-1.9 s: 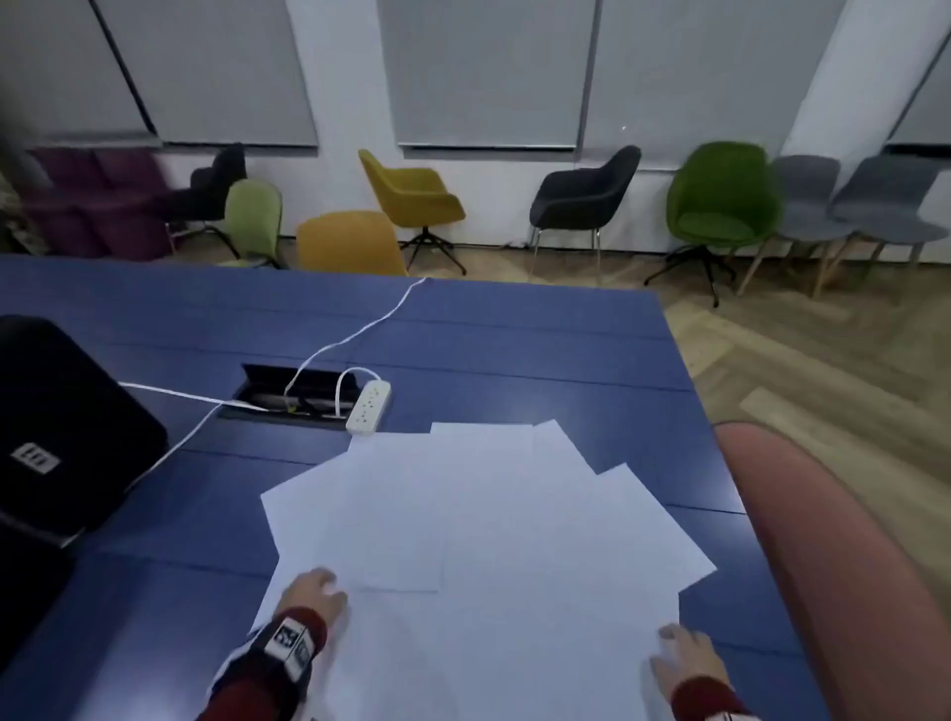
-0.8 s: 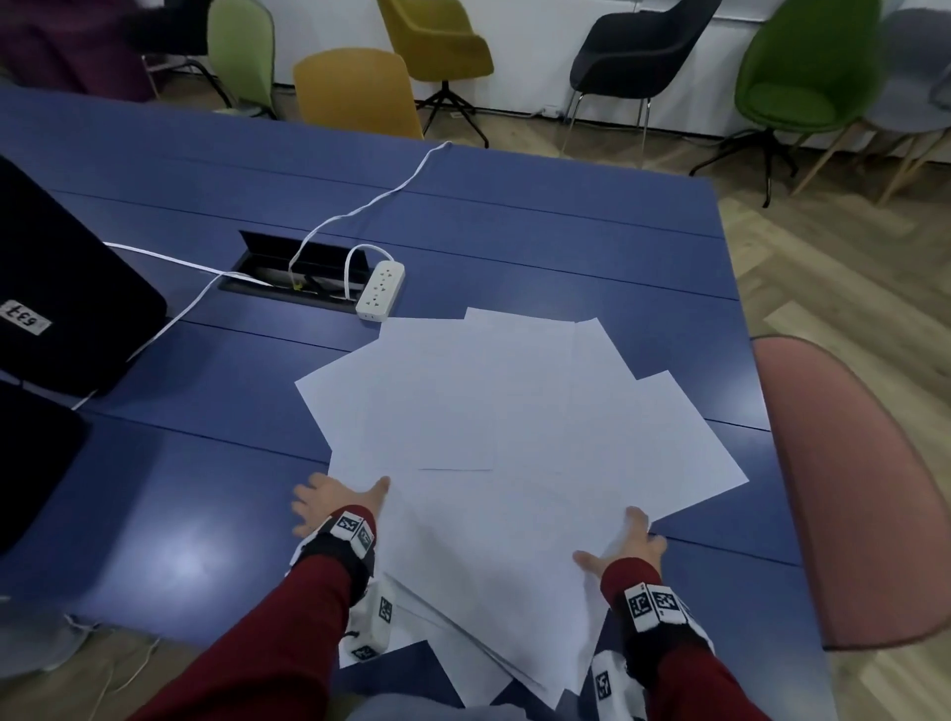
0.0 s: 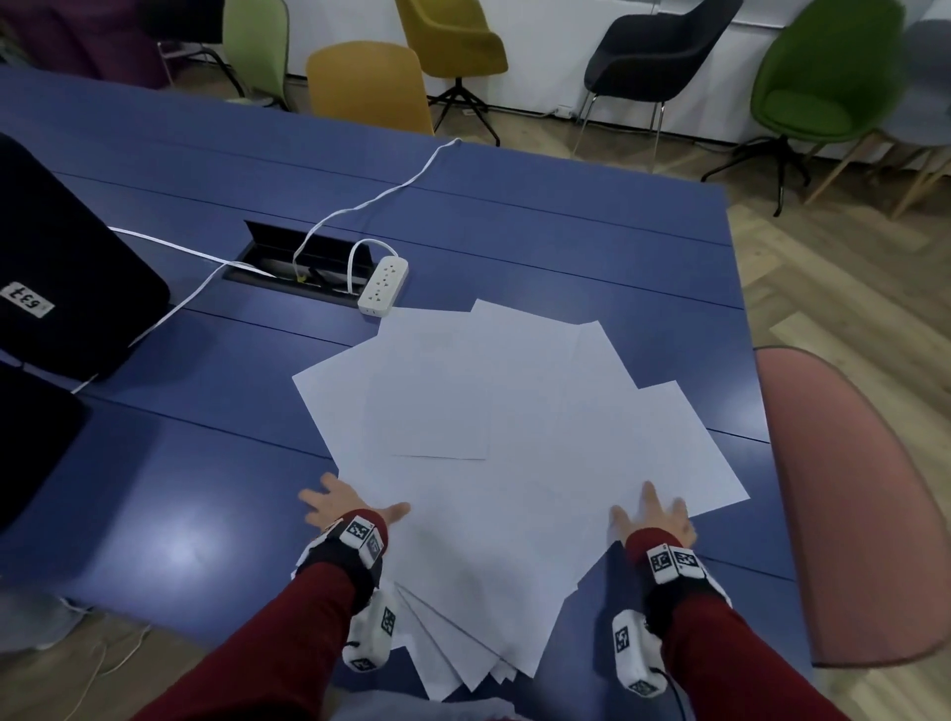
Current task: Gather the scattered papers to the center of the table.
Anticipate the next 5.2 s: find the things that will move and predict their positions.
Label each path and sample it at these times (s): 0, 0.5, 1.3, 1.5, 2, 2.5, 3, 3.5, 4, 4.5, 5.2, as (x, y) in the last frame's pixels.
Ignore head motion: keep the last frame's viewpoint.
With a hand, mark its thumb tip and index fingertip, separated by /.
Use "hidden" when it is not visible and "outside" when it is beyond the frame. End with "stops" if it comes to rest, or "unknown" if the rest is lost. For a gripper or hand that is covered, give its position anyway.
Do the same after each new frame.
pile of white paper sheets: (501, 468) (473, 464) (475, 472) (481, 473) (484, 467) (476, 475) (508, 475) (518, 479) stops
left hand: (410, 508)/(335, 488) (371, 449)/(348, 415) (403, 459)/(382, 435) (438, 467)/(415, 402) (435, 436)/(442, 423) (452, 464)/(432, 466) (405, 473)/(372, 455) (416, 484)/(404, 477) (417, 482)/(394, 468) (420, 483)/(392, 473) (406, 484)/(405, 487)
right hand: (616, 508)/(647, 486) (598, 521)/(609, 494) (543, 514)/(564, 507) (561, 521)/(566, 520) (563, 521)/(593, 528) (587, 521)/(605, 523) (620, 508)/(625, 508) (592, 508)/(603, 503) (603, 518)/(637, 497) (590, 517)/(621, 513) (620, 509)/(617, 510)

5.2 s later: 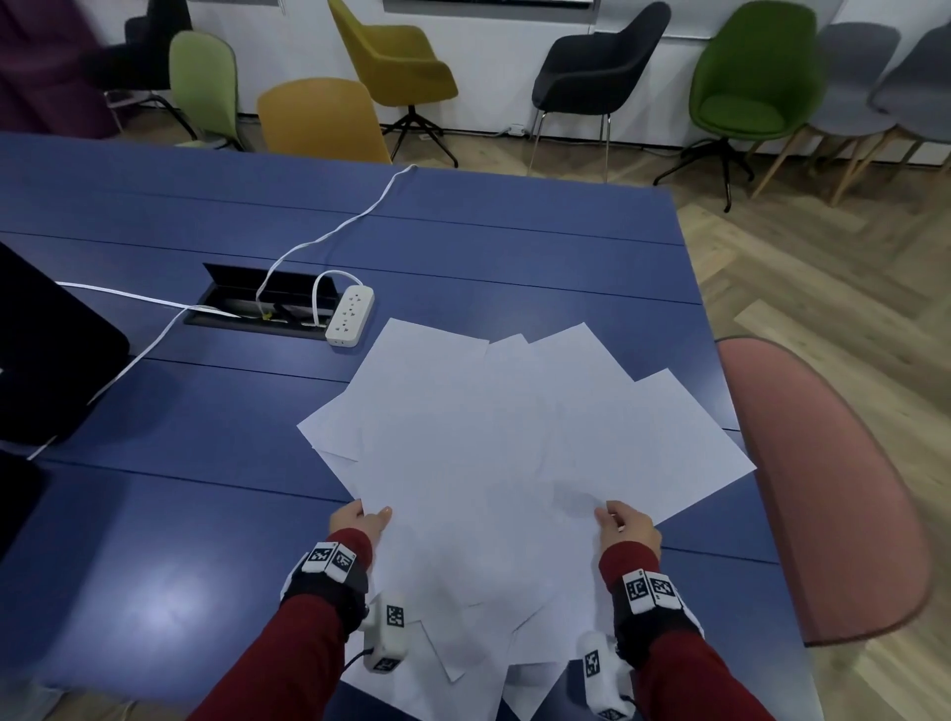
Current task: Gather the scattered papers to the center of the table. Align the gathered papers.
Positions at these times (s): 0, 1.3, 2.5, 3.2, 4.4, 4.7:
left hand: (388, 513)/(387, 516) (370, 523)/(371, 516) (359, 530)/(326, 497) (369, 522)/(330, 498) (402, 526)/(387, 510) (406, 527)/(402, 514)
right hand: (603, 513)/(600, 514) (600, 536)/(627, 499) (580, 490)/(665, 522) (625, 493)/(631, 493) (628, 492)/(646, 489) (552, 546)/(584, 546)

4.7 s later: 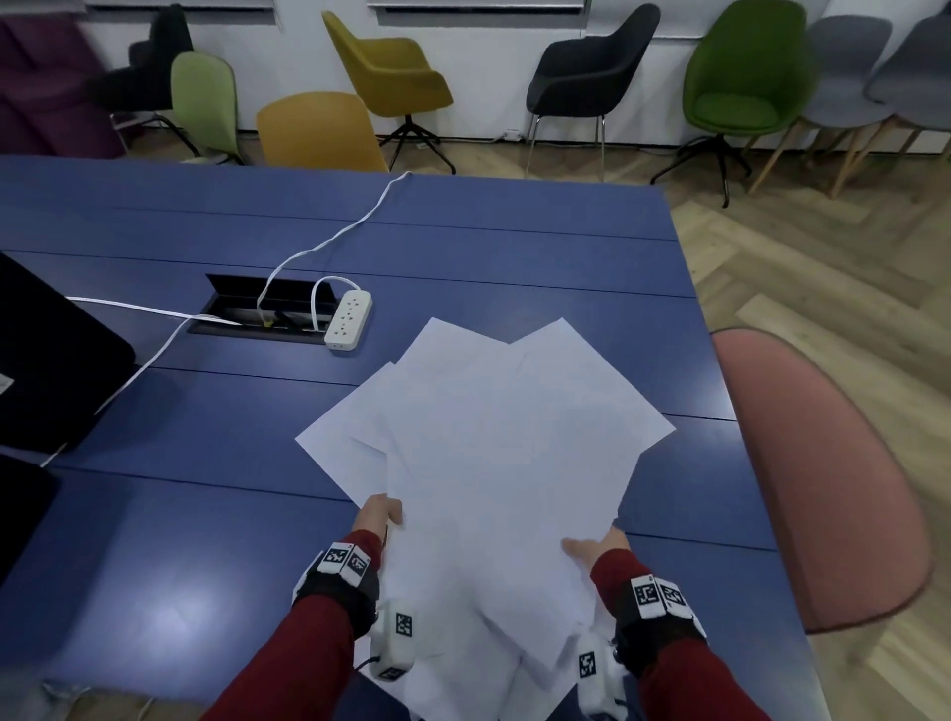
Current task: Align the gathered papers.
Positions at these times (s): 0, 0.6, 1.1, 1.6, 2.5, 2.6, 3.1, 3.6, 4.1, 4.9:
left hand: (404, 521)/(400, 510) (419, 512)/(384, 503) (410, 504)/(374, 500) (409, 499)/(388, 503) (428, 507)/(400, 501) (430, 505)/(423, 511) (396, 475)/(391, 455) (380, 491)/(357, 453) (401, 437)/(364, 430) (401, 448)/(384, 458)
right hand: (550, 538)/(583, 538) (556, 505)/(566, 507) (591, 516)/(580, 512) (587, 540)/(584, 513) (538, 509)/(604, 510) (539, 517)/(608, 520) (546, 525)/(589, 528) (559, 502)/(608, 496) (549, 507)/(612, 494) (576, 523)/(605, 523)

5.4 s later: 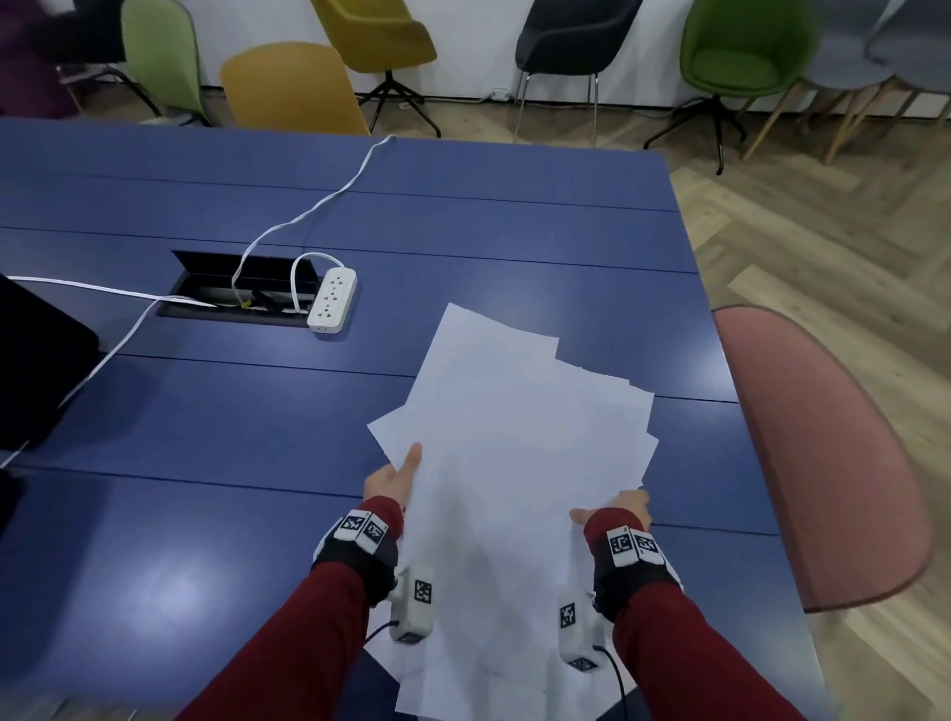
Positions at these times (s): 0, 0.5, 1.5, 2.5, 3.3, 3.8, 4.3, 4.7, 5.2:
pile of white paper sheets: (502, 505) (508, 500) (512, 520) (510, 519) (503, 527) (513, 523) (518, 499) (527, 485) (522, 531)
left hand: (421, 450)/(416, 475) (422, 501)/(390, 494) (404, 474)/(393, 467) (455, 516)/(417, 496) (447, 518)/(426, 499) (423, 507)/(410, 512) (406, 499)/(394, 494) (416, 438)/(385, 429) (428, 495)/(428, 489)
right hand: (572, 518)/(625, 507) (578, 503)/(631, 490) (589, 504)/(632, 512) (567, 524)/(610, 516) (560, 528)/(609, 512) (566, 515)/(611, 531) (594, 508)/(634, 508) (601, 520)/(634, 528) (592, 523)/(639, 514)

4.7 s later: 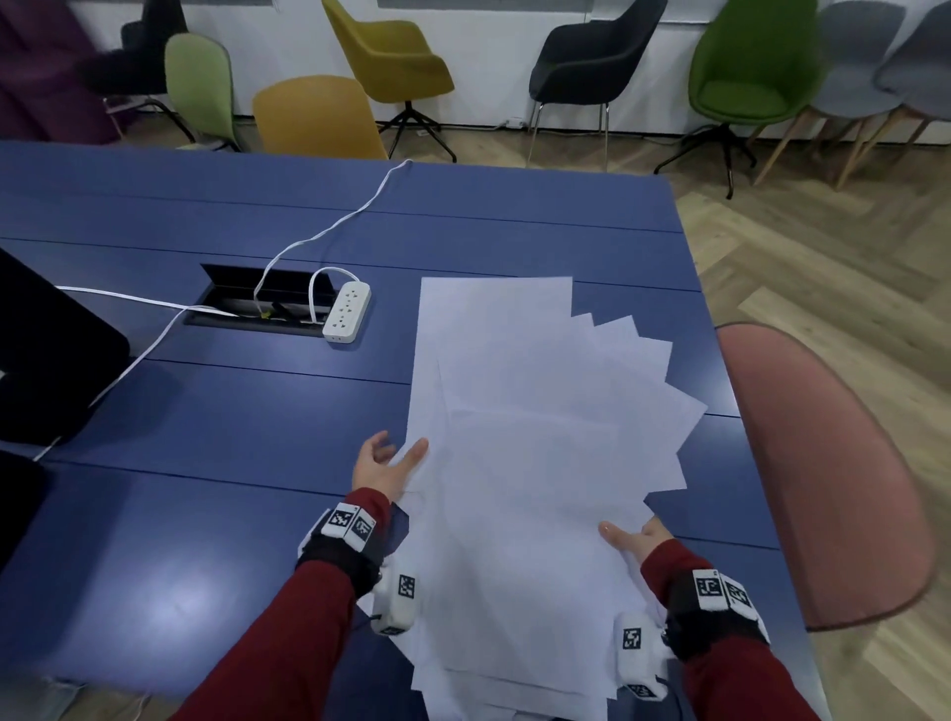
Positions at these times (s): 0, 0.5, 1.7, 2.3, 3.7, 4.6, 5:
pile of white paper sheets: (528, 491) (522, 536) (526, 464) (512, 514) (496, 514) (487, 523) (497, 526)
single white paper sheet: hidden hidden hidden hidden hidden (681, 394) (536, 463)
left hand: (421, 441)/(392, 432) (432, 498)/(432, 493) (455, 474)/(443, 460) (433, 530)/(407, 512) (408, 500)/(400, 499) (409, 501)/(411, 501) (395, 458)/(400, 491)
right hand: (600, 526)/(633, 536) (590, 529)/(638, 523) (622, 463)/(629, 472) (645, 485)/(632, 477) (640, 443)/(650, 462) (726, 476)/(734, 484) (583, 509)/(612, 500)

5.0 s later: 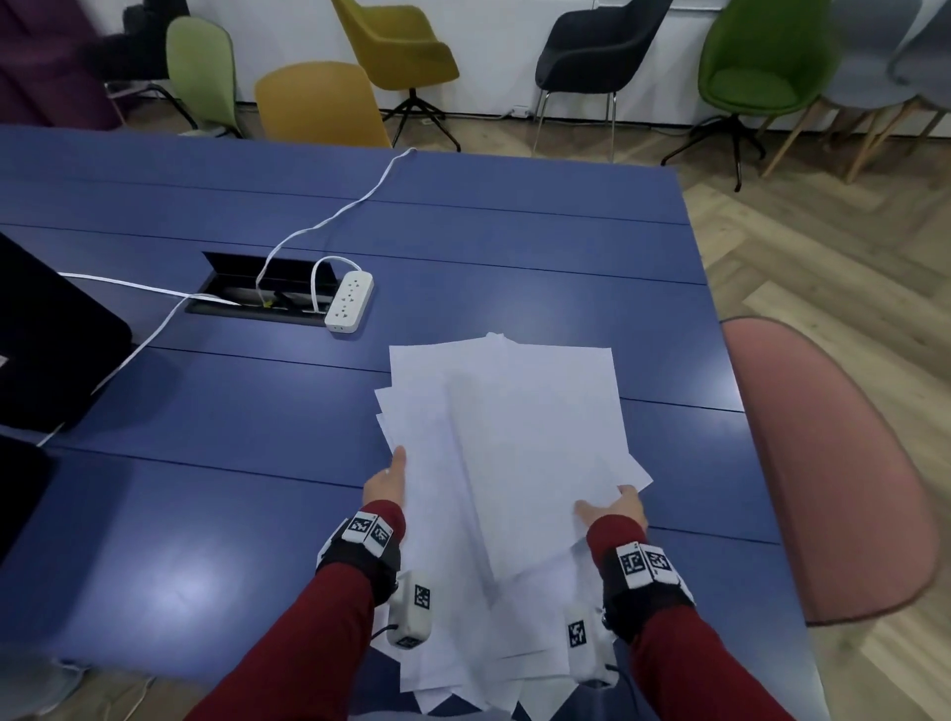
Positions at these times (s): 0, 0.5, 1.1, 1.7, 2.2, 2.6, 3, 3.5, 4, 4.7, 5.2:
pile of white paper sheets: (498, 517) (512, 509) (512, 509) (509, 501) (517, 500) (508, 522) (502, 494) (476, 490) (479, 486) (485, 484) (506, 476)
left hand: (396, 449)/(401, 482) (444, 475)/(428, 467) (432, 480)/(424, 472) (442, 496)/(431, 481) (452, 503)/(452, 480) (439, 497)/(432, 474) (448, 463)/(417, 455) (412, 466)/(378, 471) (430, 460)/(407, 478) (419, 506)/(398, 495) (440, 501)/(446, 478)
right hand: (584, 502)/(613, 493) (579, 476)/(610, 459) (596, 515)/(609, 509) (572, 484)/(608, 501) (572, 472)/(585, 484) (562, 508)/(588, 500) (565, 468)/(583, 459) (613, 523)/(616, 517) (596, 518)/(597, 518) (601, 469)/(628, 471) (568, 507)/(574, 480)

